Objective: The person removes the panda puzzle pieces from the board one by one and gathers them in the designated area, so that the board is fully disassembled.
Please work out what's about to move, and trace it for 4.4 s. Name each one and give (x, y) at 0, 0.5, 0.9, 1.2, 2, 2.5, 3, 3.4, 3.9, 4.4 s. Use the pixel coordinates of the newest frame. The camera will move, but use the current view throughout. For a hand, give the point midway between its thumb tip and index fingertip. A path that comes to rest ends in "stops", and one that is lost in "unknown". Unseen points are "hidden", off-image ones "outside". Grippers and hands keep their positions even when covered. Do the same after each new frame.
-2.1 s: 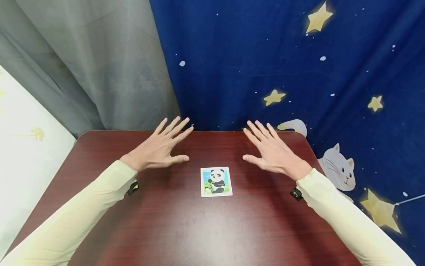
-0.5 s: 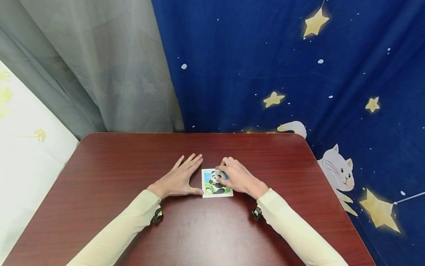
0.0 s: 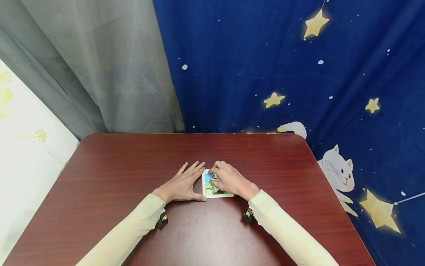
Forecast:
blue sky corner puzzle piece: (209, 176) (208, 176) (208, 176) (208, 174) (215, 172) (236, 164) stops
right hand: (206, 178) (204, 177) (204, 177) (205, 176) (213, 169) (234, 161) (233, 161) (228, 164) (219, 172) (215, 175)

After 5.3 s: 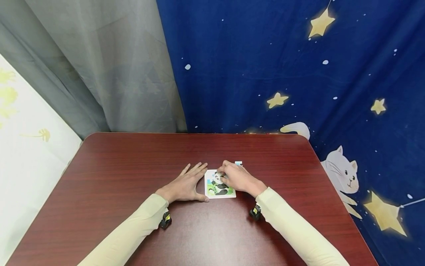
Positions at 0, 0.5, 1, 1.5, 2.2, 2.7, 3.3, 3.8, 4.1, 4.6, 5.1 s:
panda ear and forehead puzzle piece: (218, 175) (219, 175) (219, 174) (224, 169) (247, 164) stops
right hand: (214, 176) (215, 176) (216, 173) (223, 166) (247, 161) (248, 160) (238, 164) (226, 174) (225, 175) stops

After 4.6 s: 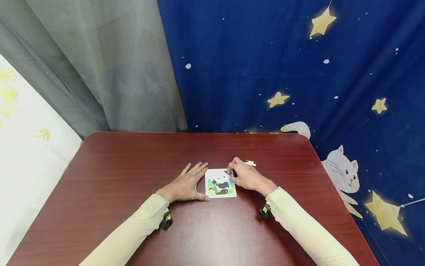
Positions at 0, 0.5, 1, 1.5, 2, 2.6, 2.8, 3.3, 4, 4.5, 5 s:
panda ear and sky corner puzzle piece: (228, 175) (229, 175) (229, 174) (230, 171) (256, 162) (263, 165) stops
right hand: (225, 177) (223, 176) (224, 176) (228, 169) (251, 160) (259, 160) (255, 159) (227, 168) (210, 184) stops

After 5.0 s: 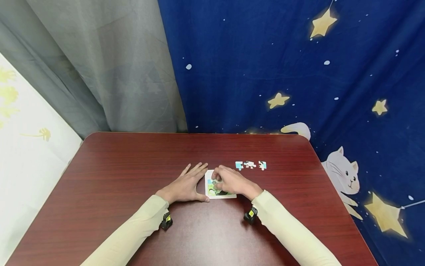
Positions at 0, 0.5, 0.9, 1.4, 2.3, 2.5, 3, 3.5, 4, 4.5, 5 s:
blue and green edge puzzle piece: (212, 183) (212, 183) (213, 181) (212, 182) (233, 172) (243, 175) (243, 179) hidden hidden hidden hidden
right hand: (210, 184) (210, 182) (211, 180) (209, 181) (231, 171) (240, 175) (239, 175) (221, 181) (218, 185) stops

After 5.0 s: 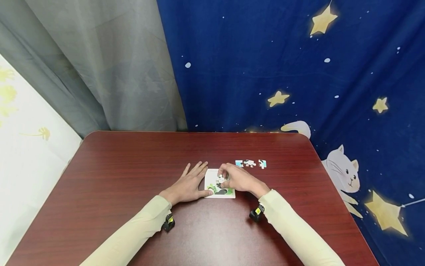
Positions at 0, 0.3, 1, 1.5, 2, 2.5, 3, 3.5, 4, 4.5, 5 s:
panda chest center puzzle piece: (221, 180) (222, 181) (250, 166) (259, 176) stops
panda arm and sky edge puzzle piece: (229, 183) (229, 183) (229, 183) (229, 183) (229, 183) (229, 182) (229, 183) (238, 176) (271, 174) stops
right hand: (217, 182) (220, 180) (246, 164) (256, 172) (235, 177) (227, 184) (225, 185) (234, 176) (267, 173) (264, 172) (224, 180)

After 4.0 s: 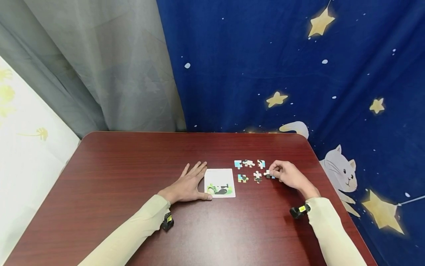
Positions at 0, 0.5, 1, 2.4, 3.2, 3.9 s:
green bamboo corner puzzle piece: (211, 191) (211, 191) (211, 191) (216, 184) (247, 195) hidden
right hand: (266, 173) (263, 172) (223, 180) (215, 180) (243, 187) (217, 192)

